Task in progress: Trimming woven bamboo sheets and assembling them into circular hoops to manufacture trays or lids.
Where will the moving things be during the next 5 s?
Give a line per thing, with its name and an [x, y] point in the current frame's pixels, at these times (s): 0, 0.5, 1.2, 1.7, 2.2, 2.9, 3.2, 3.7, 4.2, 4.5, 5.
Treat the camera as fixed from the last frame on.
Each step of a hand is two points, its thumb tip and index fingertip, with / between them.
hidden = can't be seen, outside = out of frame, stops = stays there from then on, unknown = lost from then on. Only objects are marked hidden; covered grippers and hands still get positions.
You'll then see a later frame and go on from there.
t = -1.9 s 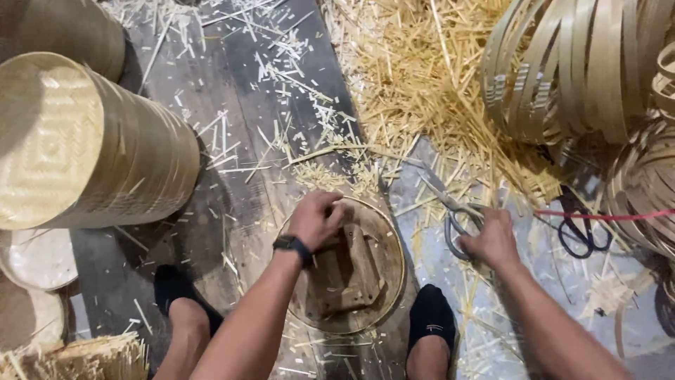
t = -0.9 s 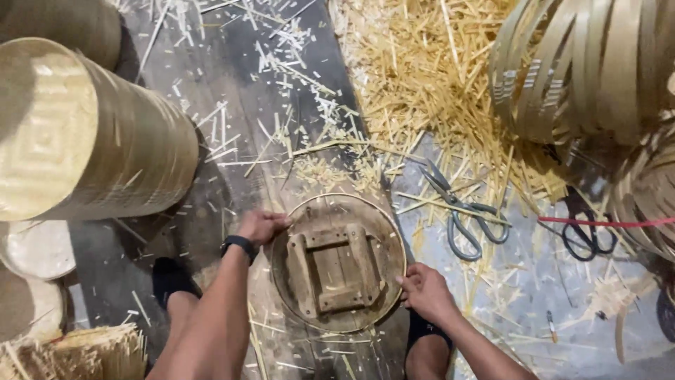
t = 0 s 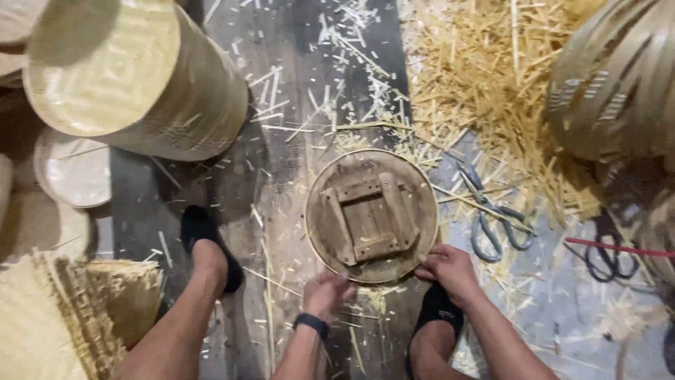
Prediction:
round wooden mold: [370, 218] [371, 218] [449, 263] [385, 282] [350, 215] [350, 215] [350, 215] [350, 215] [350, 215] [350, 215] hidden
round woven bamboo tray: [370, 216] [371, 216] [313, 176] [344, 208] [358, 184] [82, 36] [80, 49] [81, 45] [88, 53] stops
woven bamboo sheet: [37, 322] [37, 322] [37, 322] [37, 322] [37, 322] [37, 322] [37, 322] [37, 322] outside outside [354, 228]
left hand: [335, 265]/[335, 265] [325, 250]/[320, 248] [251, 181]/[250, 177] [280, 162]/[275, 164] [359, 264]/[374, 240] [132, 128]/[133, 105] [129, 124]/[135, 105] [138, 140]/[117, 103] [89, 354]/[56, 364] outside [339, 317]/[354, 291]
right hand: [428, 251]/[428, 247] [421, 241]/[434, 226] [458, 227]/[433, 215] [436, 262]/[412, 273] [423, 270]/[423, 280] [422, 270]/[420, 274] [420, 268]/[418, 272] [422, 266]/[421, 270] [418, 261]/[420, 260] [421, 264]/[422, 264] [439, 231]/[431, 229]

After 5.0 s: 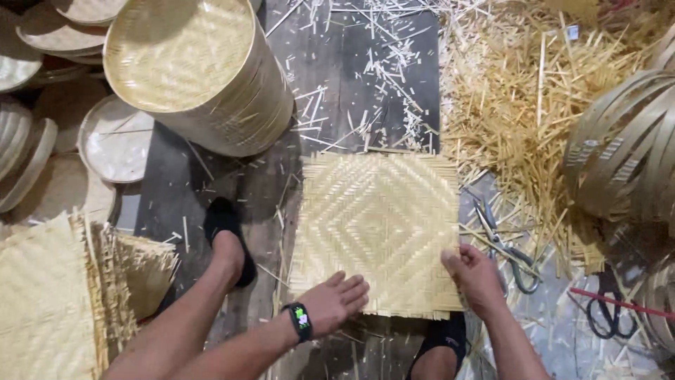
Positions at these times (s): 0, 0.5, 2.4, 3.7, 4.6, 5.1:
woven bamboo sheet: [378, 234] [379, 217] [396, 213] [381, 219] stops
bamboo hoop: hidden hidden outside [293, 354] [368, 228] [376, 227]
left hand: [351, 315]/[369, 293] [319, 218]/[313, 221] [397, 173]/[386, 145] [302, 191]/[335, 209] [311, 205]/[309, 196] [320, 219]/[314, 214]
right hand: [454, 252]/[444, 250] [391, 249]/[401, 217] outside [558, 163]/[517, 159] [468, 212]/[470, 201] [448, 226]/[457, 220]

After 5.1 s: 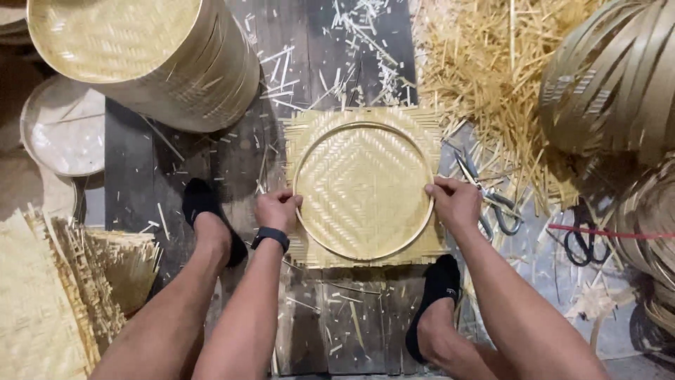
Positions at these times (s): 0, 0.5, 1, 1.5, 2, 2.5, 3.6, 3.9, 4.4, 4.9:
woven bamboo sheet: [364, 188] [364, 188] [364, 188] [373, 157] [372, 163] [376, 167] [367, 145] [367, 145] [364, 182] [386, 193]
bamboo hoop: [364, 191] [365, 189] [364, 186] [376, 143] [376, 136] [383, 153] [367, 151] [367, 151] [363, 189] [385, 194]
left hand: [299, 195]/[292, 190] [300, 196]/[295, 194] [304, 197]/[297, 194] [365, 115]/[361, 112] [361, 113]/[352, 133] [363, 130]/[351, 143] [290, 135]/[293, 143] [260, 154]/[262, 162] [280, 179]/[298, 179] [290, 171]/[301, 172]
right hand: [431, 184]/[439, 177] [432, 183]/[439, 177] [434, 185]/[440, 181] [343, 252]/[344, 210] [377, 128]/[379, 140] [386, 123]/[387, 127] [426, 127]/[430, 127] [484, 160]/[491, 163] [425, 169]/[406, 176] [455, 197]/[434, 196]

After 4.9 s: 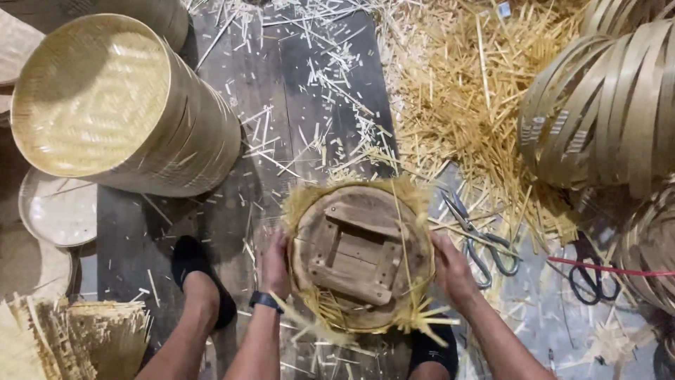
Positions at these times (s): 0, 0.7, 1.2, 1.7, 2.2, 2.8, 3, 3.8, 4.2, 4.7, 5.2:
large grey scissors: [470, 232] [478, 252] [442, 236] [441, 227] [431, 223] [439, 222] [427, 220] [418, 216] [421, 216] stops
woven bamboo sheet: [359, 259] [362, 244] [367, 243] [373, 249] [363, 250] [370, 241] [366, 244] [365, 248] stops
bamboo hoop: [359, 259] [361, 244] [366, 243] [371, 249] [362, 250] [370, 242] [366, 244] [364, 249] stops
left hand: [275, 223]/[289, 220] [400, 251]/[376, 209] [398, 255]/[379, 211] [397, 266]/[384, 218] [379, 284]/[389, 238] [401, 277]/[370, 233] [399, 277]/[367, 232] [369, 308]/[373, 257] [411, 270]/[362, 242] [394, 275]/[367, 247] [375, 298]/[367, 258]
right hand: [450, 234]/[430, 232] [469, 282]/[468, 272] [441, 249]/[458, 240] [452, 236]/[464, 230] [439, 241]/[455, 230] [439, 242]/[457, 228] [447, 232]/[451, 225] [431, 229]/[444, 212] [424, 234]/[447, 219] [428, 227]/[444, 213] [430, 232]/[441, 222]

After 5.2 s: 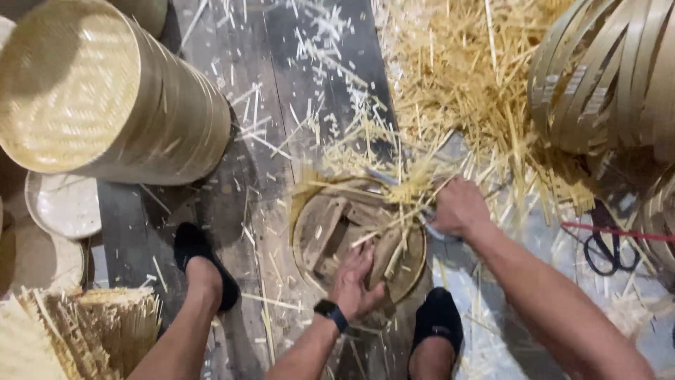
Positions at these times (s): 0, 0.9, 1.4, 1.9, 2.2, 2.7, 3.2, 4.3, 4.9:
large grey scissors: [420, 206] [425, 209] [430, 205] [441, 217] [438, 235] [430, 208] [498, 185] [497, 192] [497, 192]
round wooden mold: [356, 242] [356, 243] [356, 247] [357, 252] [359, 255] [360, 253] [362, 253] [353, 255] [361, 231]
woven bamboo sheet: [356, 242] [356, 243] [356, 246] [356, 252] [358, 254] [359, 253] [362, 253] [353, 255] [361, 233]
bamboo hoop: [356, 242] [356, 243] [356, 246] [356, 252] [358, 254] [359, 253] [362, 253] [353, 255] [361, 233]
left hand: [377, 286]/[368, 246] [398, 269]/[364, 227] [385, 282]/[372, 234] [358, 278]/[379, 250] [358, 284]/[382, 258] [359, 288]/[383, 259] [365, 182]/[360, 184] [300, 220]/[296, 221] [323, 272]/[322, 278]
right hand: [435, 216]/[447, 205] [439, 215]/[438, 207] [442, 212]/[451, 208] [448, 221]/[458, 211] [441, 243]/[459, 216] [444, 218]/[455, 204] [480, 231]/[491, 226] [415, 277]/[421, 275] [418, 262]/[422, 259]

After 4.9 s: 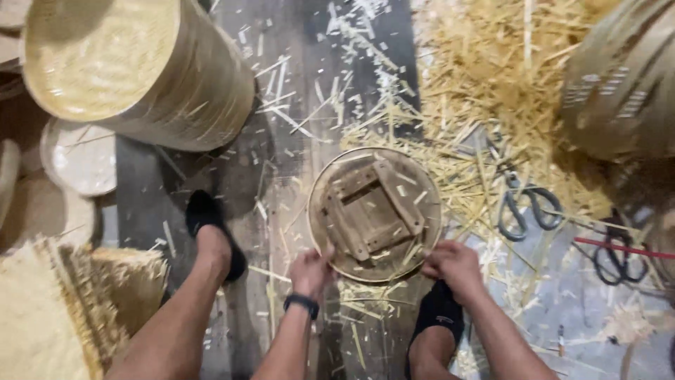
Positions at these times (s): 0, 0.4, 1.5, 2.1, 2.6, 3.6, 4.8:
round wooden mold: [374, 213] [375, 213] [420, 250] [369, 216] [369, 216] [369, 216] hidden
woven bamboo sheet: [374, 214] [375, 214] [340, 199] [366, 192] [100, 7] [98, 40] [98, 40]
bamboo hoop: [374, 214] [375, 214] [340, 199] [366, 192] [100, 7] [98, 40] [98, 40]
woven bamboo sheet: [38, 315] [38, 315] [38, 315] [38, 315] [38, 315] [38, 315] [365, 226]
left hand: [333, 249]/[331, 255] [340, 251]/[340, 259] [263, 156]/[269, 179] [387, 269]/[395, 243] [111, 99]/[135, 87] [109, 269]/[62, 253] [359, 316]/[362, 280]
right hand: [429, 249]/[432, 246] [436, 242]/[445, 236] [453, 248]/[419, 245] [421, 283]/[426, 289] [425, 279]/[426, 279] [423, 272]/[422, 268] [438, 228]/[436, 223]

